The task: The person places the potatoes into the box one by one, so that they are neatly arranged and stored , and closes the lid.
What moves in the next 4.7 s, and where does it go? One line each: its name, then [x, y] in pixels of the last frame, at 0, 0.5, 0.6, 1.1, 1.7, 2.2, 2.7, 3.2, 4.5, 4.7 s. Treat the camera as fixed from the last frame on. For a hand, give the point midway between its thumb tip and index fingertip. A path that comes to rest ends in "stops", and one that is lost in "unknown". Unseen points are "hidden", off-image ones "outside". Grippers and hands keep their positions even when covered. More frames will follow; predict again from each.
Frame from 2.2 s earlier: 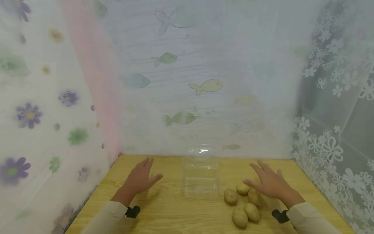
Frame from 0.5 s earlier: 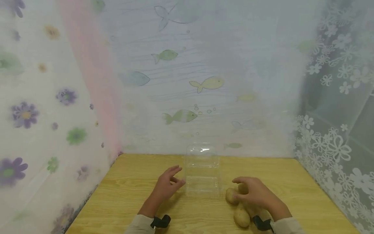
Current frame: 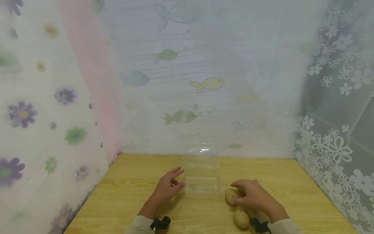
brownish round potato: [232, 196] [232, 196] [232, 197] [232, 197] [233, 194] [233, 190] [232, 182] [228, 172] [210, 171] [208, 171]
right hand: [229, 194] [229, 197] [228, 197] [229, 196] [230, 192] [230, 189] [228, 181] [224, 171] [206, 171] [203, 172]

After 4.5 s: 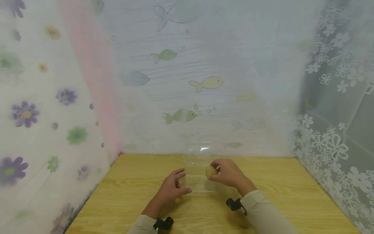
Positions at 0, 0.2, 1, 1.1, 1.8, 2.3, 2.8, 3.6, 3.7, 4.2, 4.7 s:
brownish round potato: [212, 172] [209, 173] [200, 175] [199, 175] [195, 177] [194, 179] stops
right hand: [207, 173] [205, 174] [196, 177] [195, 177] [192, 177] [191, 181] [191, 181] [190, 179] stops

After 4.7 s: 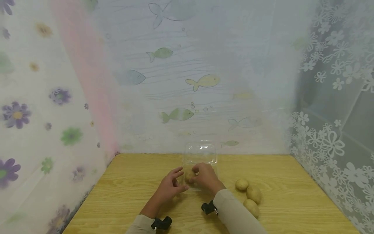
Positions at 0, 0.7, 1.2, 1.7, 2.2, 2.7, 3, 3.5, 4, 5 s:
right hand: [189, 176] [189, 175] [191, 172] [202, 168] [216, 168] [232, 167] [237, 168] [239, 170] [242, 175] [241, 183]

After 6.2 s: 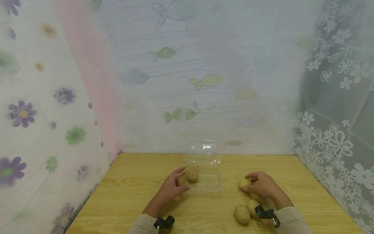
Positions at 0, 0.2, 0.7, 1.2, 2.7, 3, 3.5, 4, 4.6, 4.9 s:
small pale yellow potato: [245, 185] [244, 185] [243, 184] [247, 187] [242, 176] [239, 172] [230, 170] [221, 169] [213, 171] [209, 173]
right hand: [242, 182] [241, 182] [239, 182] [243, 184] [238, 174] [234, 170] [227, 169] [218, 168] [211, 170] [207, 172]

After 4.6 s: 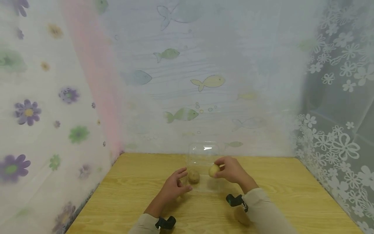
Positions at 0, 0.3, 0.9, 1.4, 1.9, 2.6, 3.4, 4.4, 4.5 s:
small pale yellow potato: [214, 171] [211, 173] [208, 175] [205, 177] [206, 180] stops
right hand: [212, 170] [208, 172] [205, 175] [203, 177] [203, 179] stops

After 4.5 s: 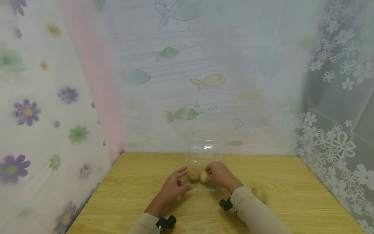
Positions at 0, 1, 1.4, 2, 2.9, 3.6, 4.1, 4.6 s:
right hand: [203, 177] [206, 175] [205, 175] [205, 176] [206, 175] [217, 172] [233, 172] [245, 176]

